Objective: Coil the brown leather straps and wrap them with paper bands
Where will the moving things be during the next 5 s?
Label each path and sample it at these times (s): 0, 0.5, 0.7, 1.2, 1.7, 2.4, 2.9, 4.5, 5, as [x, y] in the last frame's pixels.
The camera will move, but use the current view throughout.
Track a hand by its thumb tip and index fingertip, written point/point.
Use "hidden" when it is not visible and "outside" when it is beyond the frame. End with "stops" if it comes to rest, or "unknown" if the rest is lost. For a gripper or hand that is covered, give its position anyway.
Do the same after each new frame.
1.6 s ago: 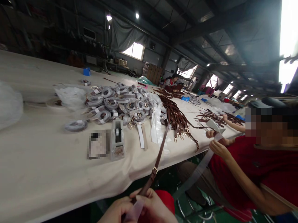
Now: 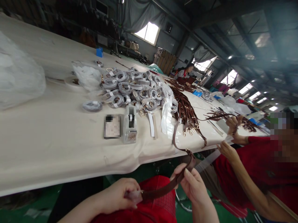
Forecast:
translucent plastic sleeve: [135, 196] [142, 190] [143, 188] [143, 187] [138, 191] [140, 191] [140, 190] hidden hidden
brown leather strap: [184, 170] [186, 167] [167, 162] [164, 165] [166, 173] [165, 174] [163, 172] [168, 152] [163, 156]
left hand: [136, 211]/[135, 208] [144, 185]/[144, 206] [147, 179]/[145, 200] [144, 179]/[142, 200] [140, 204]/[137, 199] [145, 198]/[138, 202] [144, 198]/[137, 199] unknown
right hand: [185, 170]/[177, 173] [179, 169]/[171, 170] [153, 181]/[153, 166] [163, 168]/[154, 166] [171, 166]/[167, 166] [169, 166]/[165, 166] [163, 167]/[159, 167] [160, 166]/[154, 161] [154, 166]/[149, 162]

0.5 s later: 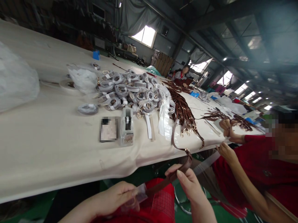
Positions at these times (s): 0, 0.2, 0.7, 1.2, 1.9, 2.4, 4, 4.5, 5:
translucent plastic sleeve: [139, 195] [140, 192] [140, 191] [135, 195] [137, 196] [137, 194] hidden hidden [150, 173]
brown leather strap: [183, 168] [164, 164] [161, 167] [163, 176] [162, 177] [160, 174] [165, 153] [160, 159] [165, 156]
left hand: [140, 189]/[140, 211] [143, 183]/[141, 205] [140, 183]/[139, 205] [136, 209]/[133, 204] [142, 203]/[135, 207] [140, 202]/[134, 204] unknown
right hand: [175, 171]/[168, 172] [150, 184]/[150, 168] [160, 171]/[151, 168] [168, 168]/[164, 168] [166, 169]/[162, 168] [160, 169]/[156, 170] [157, 168]/[151, 164] [151, 168]/[146, 165] [166, 147]/[154, 145]

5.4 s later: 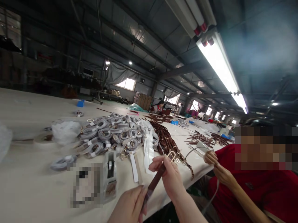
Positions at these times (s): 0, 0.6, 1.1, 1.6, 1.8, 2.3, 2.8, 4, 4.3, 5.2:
translucent plastic sleeve: [145, 203] outside outside outside outside outside outside outside outside outside
brown leather strap: [156, 180] [133, 220] outside outside outside outside outside outside outside outside
left hand: [149, 187]/[146, 211] [137, 198]/[139, 220] outside [107, 200]/[111, 203] [113, 212]/[118, 209] outside [108, 216]/outside [107, 203]/[118, 216] outside [100, 200]/outside
right hand: [164, 158]/[153, 162] outside outside outside outside outside unknown

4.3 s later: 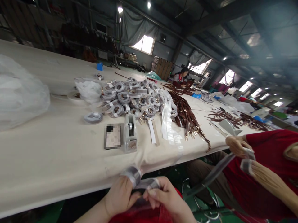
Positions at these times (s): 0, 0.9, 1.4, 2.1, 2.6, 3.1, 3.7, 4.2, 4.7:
translucent plastic sleeve: [139, 181] [129, 174] [117, 170] [133, 204] [122, 204] [130, 207] [137, 198] [134, 202] [139, 197]
brown leather strap: [139, 181] [129, 174] [117, 170] [133, 204] [122, 204] [130, 207] [137, 198] [134, 202] [139, 197]
left hand: [138, 187]/[138, 178] [122, 153]/[123, 176] [109, 146]/[114, 146] [138, 191]/outside [123, 180]/[126, 206] [128, 185]/[133, 204] [137, 200]/[141, 193] [136, 187]/[139, 178] [132, 184]/[137, 187]
right hand: [149, 191]/[143, 198] [132, 210]/[131, 188] unknown

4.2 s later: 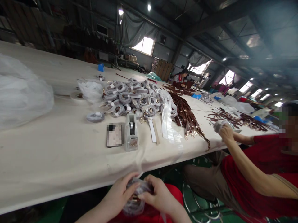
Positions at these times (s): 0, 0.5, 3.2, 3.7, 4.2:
translucent plastic sleeve: [136, 197] [140, 192] hidden hidden hidden
brown leather strap: [136, 197] [140, 192] hidden hidden hidden
paper band: [156, 131] [156, 131] [155, 130] [156, 134] [154, 166]
left hand: [138, 183]/[140, 175] [133, 180]/[138, 183] unknown
right hand: [139, 199]/[143, 191] [144, 188]/[141, 189] [156, 140]/[157, 136] [161, 147]/[161, 143] [165, 167]/[162, 164]

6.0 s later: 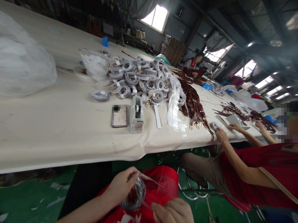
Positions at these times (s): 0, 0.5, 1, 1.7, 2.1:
translucent plastic sleeve: [135, 194] [133, 194] [138, 187] [143, 197] [140, 197]
brown leather strap: [134, 195] [132, 196] [135, 190] [140, 198] [138, 198]
paper band: hidden [140, 196] [140, 197] [144, 174] [144, 173]
left hand: [139, 173]/[139, 179] [139, 172]/[142, 174] [139, 175]/[145, 174] [145, 183]/[145, 191] [142, 178]/[143, 188]

